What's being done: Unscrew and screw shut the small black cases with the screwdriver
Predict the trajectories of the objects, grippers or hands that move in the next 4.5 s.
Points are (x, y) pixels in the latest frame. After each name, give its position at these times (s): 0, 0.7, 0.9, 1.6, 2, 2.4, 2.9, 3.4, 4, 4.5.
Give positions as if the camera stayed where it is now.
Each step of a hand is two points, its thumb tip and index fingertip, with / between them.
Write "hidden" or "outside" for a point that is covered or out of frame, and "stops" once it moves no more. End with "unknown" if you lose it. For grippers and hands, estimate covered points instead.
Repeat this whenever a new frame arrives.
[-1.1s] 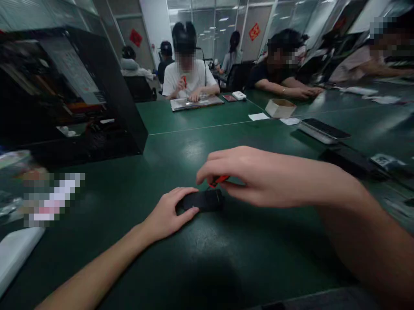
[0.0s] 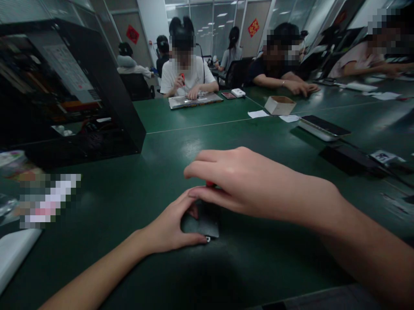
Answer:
orange and black screwdriver: (210, 185) (195, 201) (192, 197) (190, 191) (188, 188) (195, 188) (206, 197) (201, 199) (204, 186) (205, 177)
small black case with green circuit board: (206, 220) (203, 220) (199, 210) (194, 194) (189, 190) (188, 193) (182, 205) (183, 205) (179, 202) (178, 201)
flat black case lid: (206, 218) (203, 218) (199, 208) (193, 192) (189, 187) (188, 189) (182, 202) (183, 203) (179, 199) (178, 199)
left hand: (207, 242)/(208, 193) (205, 240)/(203, 191) (201, 230)/(198, 188) (195, 214)/(188, 177) (193, 206)/(183, 173) (194, 208)/(183, 173) (195, 213)/(188, 196) (197, 215)/(188, 197) (193, 210)/(182, 194) (193, 210)/(183, 196)
right hand: (195, 192)/(196, 190) (200, 203)/(181, 214) (195, 204)/(187, 206) (209, 193)/(190, 203) (203, 192)/(180, 193) (205, 191)/(201, 196) (214, 196)/(211, 206) (208, 201)/(210, 208) (197, 176)/(204, 181) (202, 164)/(213, 175)

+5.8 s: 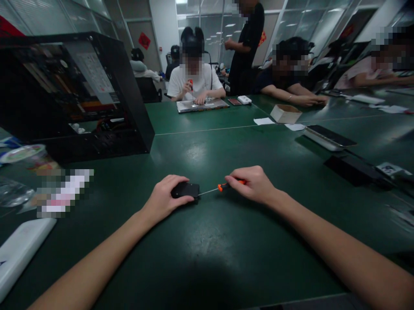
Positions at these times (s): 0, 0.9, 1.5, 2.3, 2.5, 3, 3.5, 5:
orange and black screwdriver: (223, 186) (209, 196) (211, 195) (216, 181) (213, 179) (210, 203) stops
small black case with green circuit board: (186, 192) (191, 188) (192, 188) (194, 204) (194, 204) (197, 217) (373, 187) (394, 206)
flat black case lid: (186, 189) (191, 184) (192, 183) (190, 185) (188, 188) (187, 189) (201, 203) (208, 188)
left hand: (194, 198)/(190, 183) (193, 194)/(189, 182) (190, 190)/(189, 180) (188, 185)/(189, 192) (184, 187)/(185, 182) (185, 184)/(184, 186) (197, 199)/(200, 197) (198, 205)/(194, 174)
right hand: (226, 179)/(232, 186) (209, 201)/(217, 202) (211, 200)/(219, 201) (217, 184)/(221, 186) (214, 187)/(209, 176) (198, 236)/(195, 207) (362, 195)/(371, 181) (217, 183)/(204, 189)

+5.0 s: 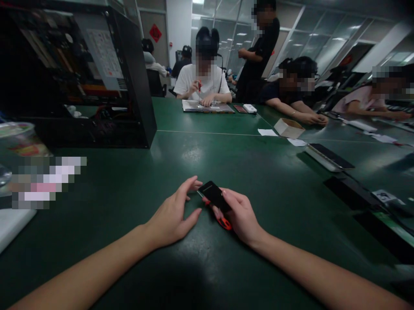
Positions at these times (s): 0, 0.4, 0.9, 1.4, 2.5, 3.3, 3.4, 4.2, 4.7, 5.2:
orange and black screwdriver: (215, 212) (215, 212) (215, 212) (215, 212) (215, 212) (215, 212) (215, 212) (205, 203) (215, 197) (221, 218)
flat black case lid: (215, 196) (220, 189) (293, 187) (403, 223) (406, 230) stops
small black case: (349, 192) (349, 192) (349, 192) (349, 192) (349, 192) (349, 192) (349, 192) (264, 174) (195, 214) (196, 213)
left hand: (198, 211)/(199, 178) (200, 220)/(210, 206) (197, 217)/(210, 204) (198, 213)/(209, 201) (199, 215)/(209, 202) (199, 215)/(209, 201) (199, 214)/(209, 201) (194, 198)/(194, 204) (196, 203)/(206, 201) (197, 205)/(206, 204)
right hand: (222, 190)/(207, 195) (224, 182)/(214, 178) (290, 193)/(278, 180) (390, 223)/(383, 212) outside (395, 185)/(409, 212) (394, 184)/(408, 212) (269, 181)/(269, 176) (212, 211)/(206, 212) (214, 203)/(212, 193)

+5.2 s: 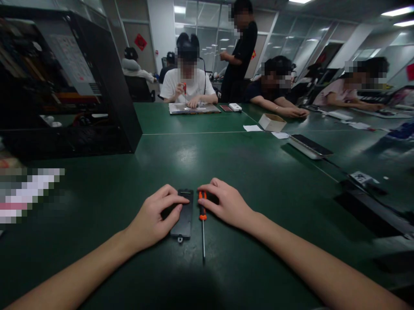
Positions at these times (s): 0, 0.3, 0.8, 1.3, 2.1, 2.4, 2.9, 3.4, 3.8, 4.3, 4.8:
orange and black screwdriver: (202, 215) (207, 219) (215, 225) (223, 182) (203, 180) (193, 186) (198, 183) (202, 185) (202, 189) (204, 186) (187, 180)
small black case: (182, 214) (185, 214) (191, 220) (193, 215) (186, 208) stops
left hand: (179, 206)/(189, 203) (185, 214)/(191, 198) (192, 226)/(190, 193) (195, 236)/(190, 189) (191, 221)/(184, 185) (191, 221)/(184, 187) (192, 220)/(183, 184) (192, 224)/(184, 184) (189, 216)/(184, 185) stops
right hand: (200, 202)/(198, 192) (204, 203)/(198, 192) (204, 215)/(195, 199) (219, 178)/(217, 173) (196, 183)/(194, 185) (181, 188)/(188, 189) (194, 177)/(190, 181) (201, 184)/(184, 185) (199, 190)/(184, 193) (192, 190)/(191, 196) (184, 177)/(181, 181)

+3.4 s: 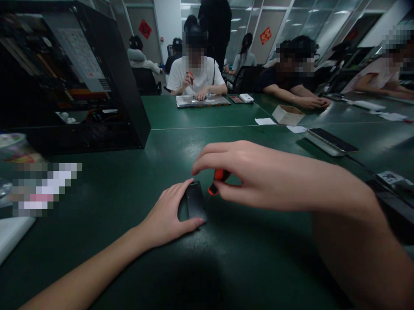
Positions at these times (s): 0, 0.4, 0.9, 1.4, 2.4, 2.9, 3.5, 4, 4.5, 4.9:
orange and black screwdriver: (215, 185) (215, 189) (218, 186) (199, 179) (197, 181) (195, 179) (197, 184) (223, 210) (229, 219) (221, 219)
small black case: (196, 202) (196, 203) (195, 203) (197, 203) (196, 204) (196, 204) (196, 204) (194, 207) (192, 211) (193, 210)
left hand: (203, 219)/(194, 180) (200, 212)/(194, 181) (200, 211)/(194, 180) (201, 212)/(194, 180) (200, 212)/(195, 182) (200, 211)/(195, 182) (200, 212)/(195, 182) (197, 227)/(205, 195) (196, 239)/(202, 202) (199, 234)/(202, 201)
right hand: (214, 184)/(196, 185) (213, 190)/(197, 193) (206, 191)/(204, 196) (197, 177)/(193, 180) (192, 176)/(185, 180) (193, 174)/(184, 175) (200, 181)/(185, 190) (227, 210)/(228, 216) (226, 218)/(238, 219) (225, 217)/(230, 220)

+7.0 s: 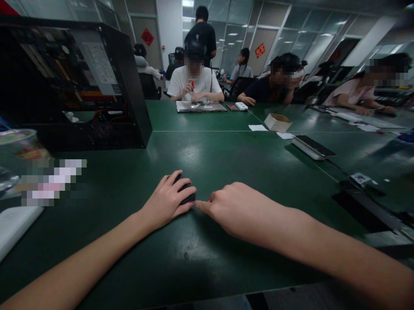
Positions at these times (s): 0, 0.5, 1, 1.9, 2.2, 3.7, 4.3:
orange and black screwdriver: (208, 203) (205, 203) (211, 200) (214, 194) (211, 199) (200, 193) (202, 193)
left hand: (191, 202)/(195, 192) (192, 202)/(193, 193) (190, 198)/(194, 191) (188, 197)/(191, 189) (192, 202)/(193, 180) (193, 199)/(187, 171) (194, 201)/(187, 172)
right hand: (211, 209)/(203, 208) (208, 212)/(194, 202) (213, 206)/(204, 200) (216, 200)/(208, 194) (212, 203)/(203, 196) (201, 195)/(188, 186) (199, 195)/(191, 186)

